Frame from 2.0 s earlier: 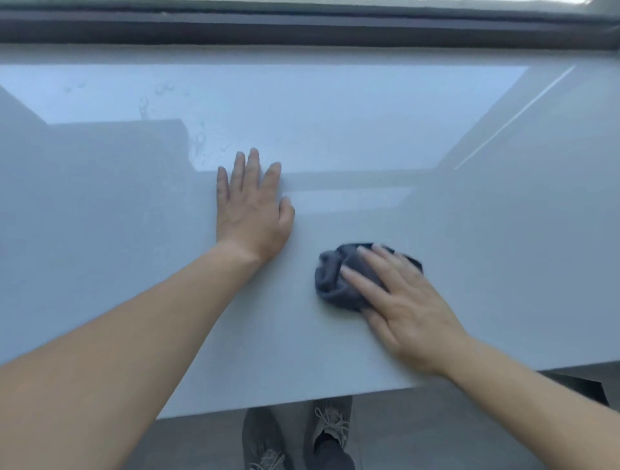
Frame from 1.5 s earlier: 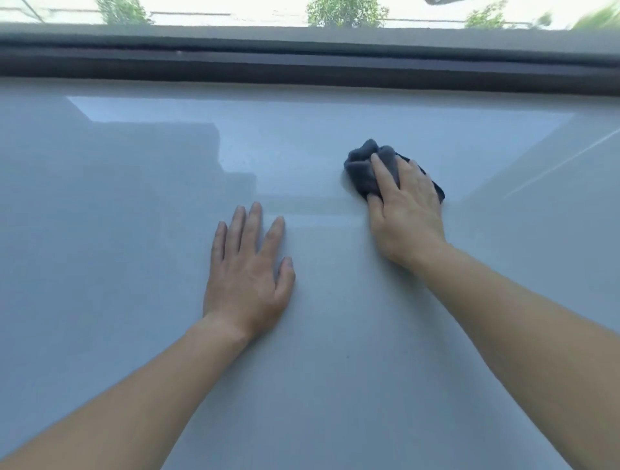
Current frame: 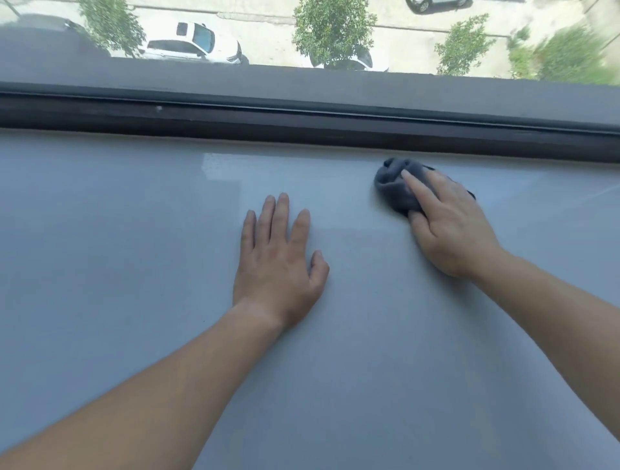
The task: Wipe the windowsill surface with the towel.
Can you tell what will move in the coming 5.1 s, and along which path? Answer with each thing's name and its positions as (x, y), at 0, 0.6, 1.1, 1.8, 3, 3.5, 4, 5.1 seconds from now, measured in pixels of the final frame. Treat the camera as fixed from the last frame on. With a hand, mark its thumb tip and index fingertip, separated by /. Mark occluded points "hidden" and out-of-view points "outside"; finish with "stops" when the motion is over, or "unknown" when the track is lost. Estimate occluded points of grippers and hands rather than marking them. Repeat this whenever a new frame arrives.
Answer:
dark gray towel: (415, 187) (413, 273) (429, 407) outside (553, 415) (540, 295) (482, 237) (554, 210)
left hand: (315, 251)/(300, 209) (328, 310)/(319, 277) (347, 399)/(327, 340) (374, 441)/(349, 376) (438, 376)/(419, 331) (437, 324)/(421, 295) (438, 281)/(417, 241) (489, 312)/(467, 277)
right hand: (415, 209)/(410, 174) (407, 304)/(402, 261) (438, 446)/(413, 398) outside (548, 446)/(541, 393) (531, 323)/(528, 279) (481, 264)/(473, 224) (540, 229)/(535, 189)

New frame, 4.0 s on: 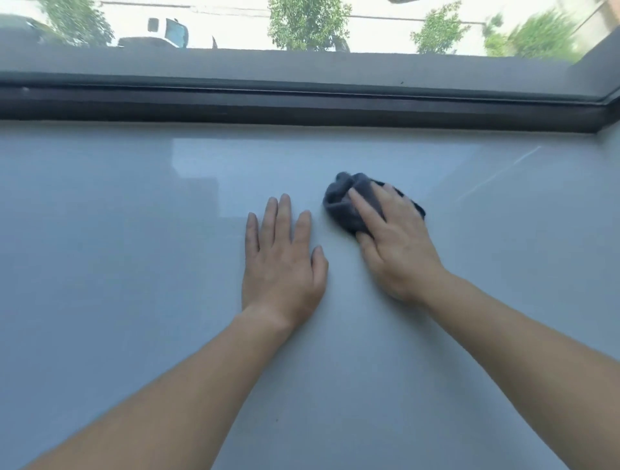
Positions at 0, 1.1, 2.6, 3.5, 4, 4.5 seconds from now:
dark gray towel: (364, 204) (434, 174) (484, 384) (537, 415) (491, 283) (468, 225)
left hand: (315, 247)/(302, 211) (355, 272)/(343, 241) (369, 388)/(366, 342) (436, 325)/(428, 280) (436, 320)/(418, 274) (433, 318)/(413, 279)
right hand: (363, 229)/(358, 192) (421, 193)/(418, 155) (472, 412)/(469, 365) (531, 450)/(523, 396) (490, 311)/(472, 270) (476, 245)/(456, 211)

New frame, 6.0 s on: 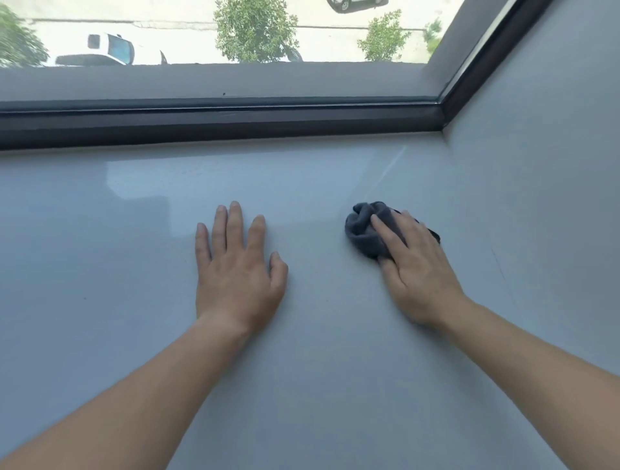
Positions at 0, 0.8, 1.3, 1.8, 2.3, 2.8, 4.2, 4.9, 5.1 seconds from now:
dark gray towel: (384, 231) (421, 410) (458, 457) (523, 424) (444, 284) (396, 156) (543, 453) outside outside
left hand: (272, 254)/(255, 218) (346, 391)/(329, 337) (356, 394)/(329, 338) (361, 396)/(331, 339) (370, 260)/(357, 227) (373, 244)/(357, 209) (383, 467)/(365, 414) outside/(310, 460) outside
right hand: (387, 255)/(377, 218) (433, 448)/(411, 399) outside/(446, 439) (515, 458)/(517, 406) (435, 308)/(442, 264) (395, 173)/(381, 153) outside/(541, 449) outside outside

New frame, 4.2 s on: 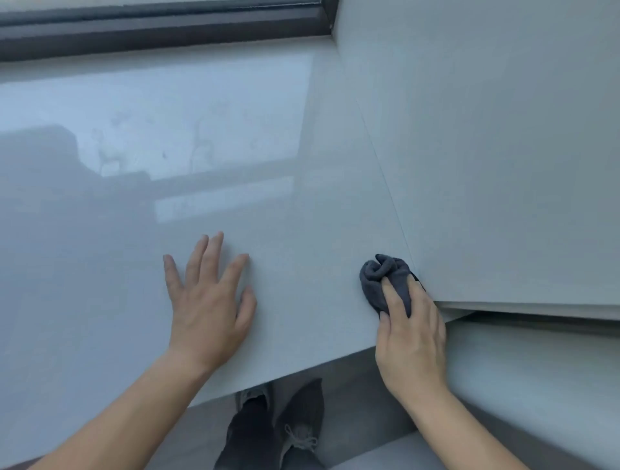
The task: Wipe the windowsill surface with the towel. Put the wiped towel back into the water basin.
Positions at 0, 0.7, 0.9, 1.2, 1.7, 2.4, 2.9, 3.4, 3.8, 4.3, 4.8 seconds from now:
dark gray towel: (391, 286) (337, 316) (223, 365) (114, 452) outside hidden hidden hidden hidden outside outside
left hand: (245, 291)/(241, 264) (194, 332)/(192, 296) (147, 334)/(159, 317) (77, 407)/(106, 420) outside unknown
right hand: (388, 318)/(390, 283) (326, 353)/(322, 315) (235, 404)/(203, 371) (142, 466)/(111, 398) unknown

